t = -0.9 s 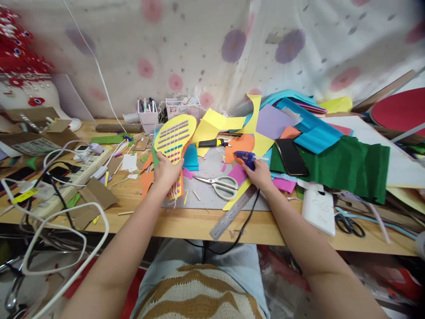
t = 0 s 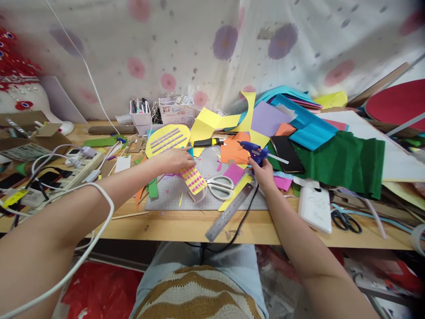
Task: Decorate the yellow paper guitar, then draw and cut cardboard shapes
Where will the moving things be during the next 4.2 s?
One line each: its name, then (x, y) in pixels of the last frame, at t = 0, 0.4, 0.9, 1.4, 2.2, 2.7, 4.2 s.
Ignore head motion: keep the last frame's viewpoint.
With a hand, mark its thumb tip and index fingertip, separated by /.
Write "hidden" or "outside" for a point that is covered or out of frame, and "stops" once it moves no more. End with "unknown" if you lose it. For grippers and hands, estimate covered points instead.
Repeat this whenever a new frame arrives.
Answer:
yellow paper guitar: (171, 146) (156, 150) (160, 151) stops
blue hot glue gun: (255, 151) (251, 149) (238, 151) (240, 154) (236, 159) stops
left hand: (183, 167)/(191, 169) (183, 164)/(188, 160) (201, 167)/(208, 155) (213, 179)/(213, 165) stops
right hand: (248, 158)/(251, 159) (246, 157)/(247, 158) (236, 155)/(235, 161) (240, 157)/(242, 168) (234, 163)/(240, 174) (232, 166)/(238, 175) (233, 164)/(240, 171)

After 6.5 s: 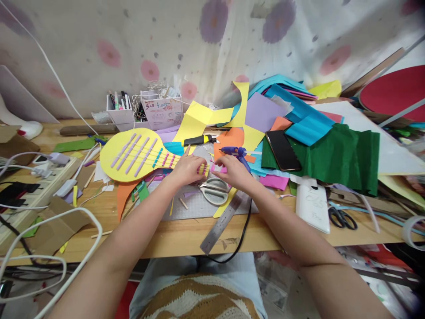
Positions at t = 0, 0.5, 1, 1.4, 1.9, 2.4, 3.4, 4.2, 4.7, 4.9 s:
right hand: (213, 171)/(215, 166) (206, 168)/(209, 157) (203, 169)/(209, 160) (204, 166)/(209, 160) (205, 165)/(208, 158) (212, 178)/(214, 176) (208, 166)/(207, 169) (211, 165)/(209, 166) (211, 167)/(209, 167) (213, 167)/(211, 170)

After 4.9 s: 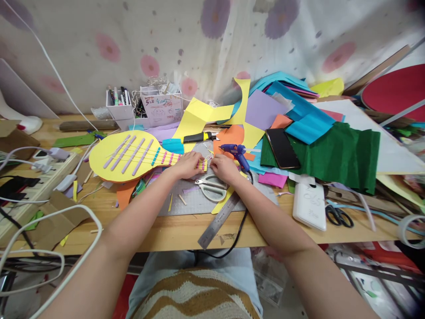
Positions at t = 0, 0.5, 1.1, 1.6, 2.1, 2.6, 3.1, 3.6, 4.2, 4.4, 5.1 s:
yellow paper guitar: (137, 156) (137, 155) (138, 155) (138, 156) (137, 157) (134, 160) (132, 161) (129, 165) (128, 168) stops
white-handled scissors: (209, 186) (209, 186) (209, 186) (209, 186) (208, 188) (231, 185) (222, 167) (216, 171) (214, 167) stops
left hand: (203, 170)/(202, 161) (202, 170)/(202, 163) (203, 170)/(205, 161) (203, 169)/(206, 162) (202, 169)/(204, 160) (201, 164)/(200, 145) (198, 159)/(197, 148) (198, 159)/(196, 158) (200, 159)/(197, 153) stops
right hand: (212, 165)/(211, 167) (209, 160)/(208, 161) (210, 162)/(210, 164) (211, 163)/(210, 166) (208, 192)/(211, 182) (242, 191)/(238, 187) (218, 177)/(224, 171) (212, 181)/(224, 178) (207, 169)/(221, 178) stops

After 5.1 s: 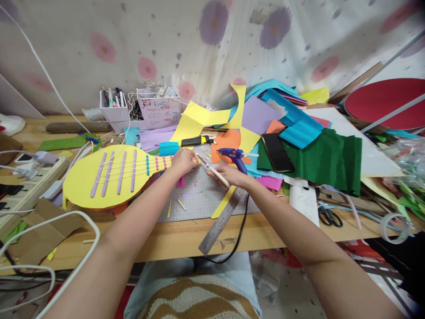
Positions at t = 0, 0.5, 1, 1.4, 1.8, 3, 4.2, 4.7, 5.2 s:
yellow paper guitar: (124, 174) (124, 173) (123, 173) (124, 174) (124, 173) (127, 173) (150, 172) (164, 207) (181, 223)
white-handled scissors: (212, 170) (215, 171) (212, 169) (211, 169) (215, 170) (213, 183) stops
left hand: (199, 164)/(195, 157) (200, 164)/(195, 157) (199, 164)/(195, 157) (200, 164)/(195, 156) (199, 164)/(195, 156) (198, 158)/(195, 140) (164, 132)/(153, 113) (143, 139)/(140, 127) (181, 144)/(180, 149)
right hand: (205, 173)/(220, 180) (208, 175)/(221, 181) (203, 169)/(217, 179) (203, 169)/(217, 178) (208, 172)/(216, 175) (200, 147)/(200, 148) (207, 131)/(208, 142) (190, 116)/(190, 125) (178, 132)/(183, 138)

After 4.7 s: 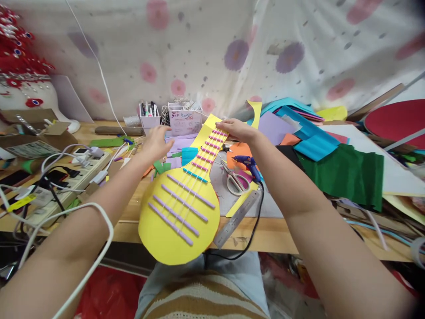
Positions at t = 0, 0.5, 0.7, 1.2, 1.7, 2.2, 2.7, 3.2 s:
yellow paper guitar: (186, 199) (199, 214) (195, 216) (193, 218) (194, 217) (193, 219) stops
left hand: (174, 141)/(172, 131) (205, 146)/(202, 151) (207, 146)/(203, 150) (193, 147)/(192, 151) (189, 142)/(185, 151) (197, 144)/(193, 148) (200, 143)/(198, 147) (200, 145)/(196, 151)
right hand: (214, 125)/(213, 132) (202, 137)/(206, 143) (198, 139)/(202, 146) (196, 145)/(199, 150) (193, 146)/(199, 152) (199, 145)/(201, 149) stops

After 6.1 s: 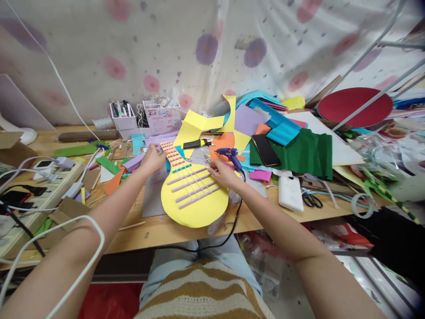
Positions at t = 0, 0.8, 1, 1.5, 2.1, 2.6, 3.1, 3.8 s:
yellow paper guitar: (189, 183) (182, 177) (170, 164) (179, 105) (182, 108) stops
small folded teal paper: (180, 152) (180, 152) (180, 152) (180, 152) (169, 147) (152, 156) (130, 162) (130, 162)
small pink paper scrap: hidden hidden hidden (188, 178) (188, 178) (188, 178) (189, 172) (201, 174)
right hand: (208, 169)/(207, 165) (206, 161)/(204, 161) (201, 159)/(199, 160) (202, 123)/(203, 123) (203, 121)/(204, 117) (187, 152)/(184, 142) (184, 176)/(183, 165) (201, 170)/(194, 163)

